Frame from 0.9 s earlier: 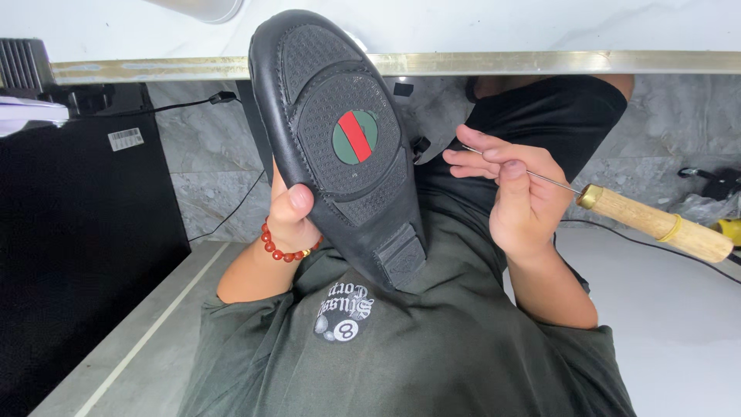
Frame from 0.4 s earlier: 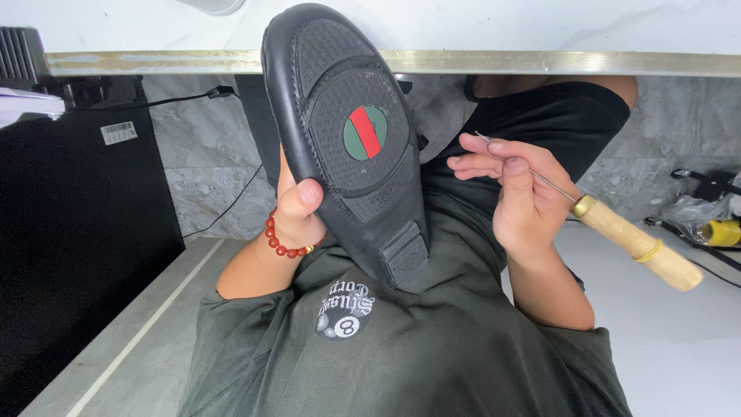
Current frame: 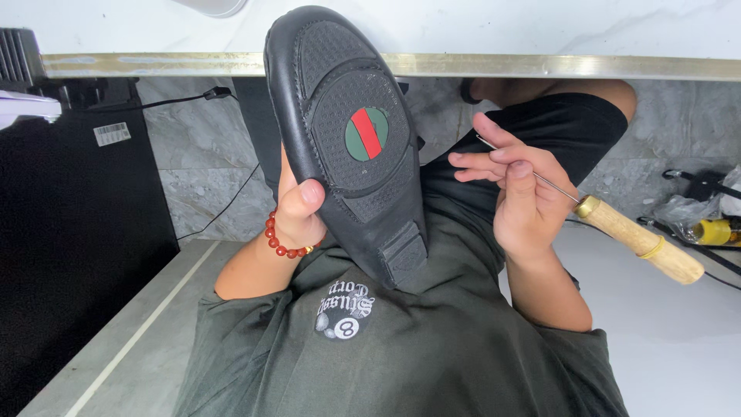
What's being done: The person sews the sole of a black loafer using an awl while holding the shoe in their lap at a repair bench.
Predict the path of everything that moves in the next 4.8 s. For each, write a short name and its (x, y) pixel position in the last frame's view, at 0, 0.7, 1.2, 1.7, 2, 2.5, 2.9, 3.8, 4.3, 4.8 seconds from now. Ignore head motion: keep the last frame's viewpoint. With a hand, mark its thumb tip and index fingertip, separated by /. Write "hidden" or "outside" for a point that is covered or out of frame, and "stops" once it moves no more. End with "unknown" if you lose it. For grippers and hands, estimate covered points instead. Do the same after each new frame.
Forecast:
black loafer with red and green sole emblem: (351, 147) (358, 150) (365, 159) (362, 167) (365, 168) (361, 171) (366, 172) (379, 175) (373, 166) (369, 158)
wooden-handled awl: (595, 212) (602, 203) (595, 199) (539, 213) (548, 212) (565, 218) (599, 210) (568, 280) (545, 273) (535, 272)
left hand: (314, 185)/(330, 98) (322, 184)/(333, 97) (324, 172)/(329, 71) (324, 169)/(333, 79) (327, 170)/(338, 81) (323, 175)/(332, 84) unknown
right hand: (523, 162)/(498, 151) (533, 167)/(502, 165) (514, 152)/(489, 147) (492, 153)/(471, 136) (485, 156)/(463, 143) (503, 167)/(477, 147) (556, 182)/(518, 162) (441, 231)/(452, 218) (427, 227)/(447, 219) (427, 222)/(447, 215)

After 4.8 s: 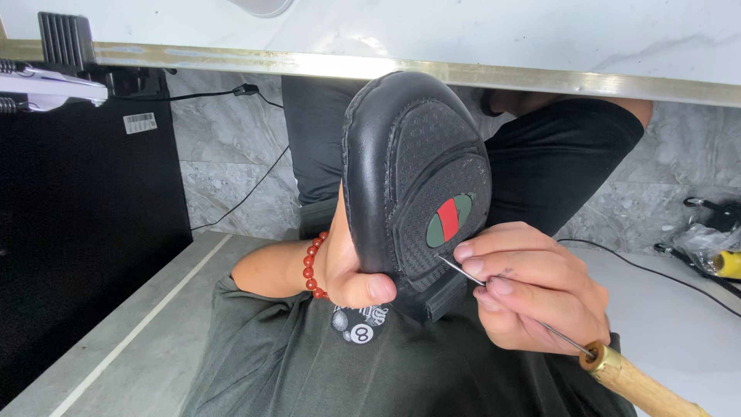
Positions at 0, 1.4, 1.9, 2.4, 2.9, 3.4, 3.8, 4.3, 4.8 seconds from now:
black loafer with red and green sole emblem: (417, 197) (400, 194) (400, 191) (401, 193) (402, 190) (404, 191) (391, 177) (371, 170) (375, 172)
wooden-handled awl: (593, 357) (539, 377) (545, 375) (539, 379) (535, 380) (539, 378) (627, 321) (653, 253) (645, 251)
left hand: (385, 288)/(382, 154) (389, 300)/(403, 205) (390, 291)/(396, 190) (389, 291)/(392, 183) (388, 285)/(388, 175) (388, 282)/(385, 164) (366, 254)/(370, 140) (348, 230)/(354, 135) (350, 228)/(356, 126)
right hand: (474, 276)/(501, 279) (457, 282)/(489, 287) (463, 268)/(495, 278) (455, 276)/(486, 280) (454, 269)/(483, 278) (472, 258)/(492, 277) (531, 245)/(545, 238) (561, 205)/(569, 198) (554, 201)/(561, 200)

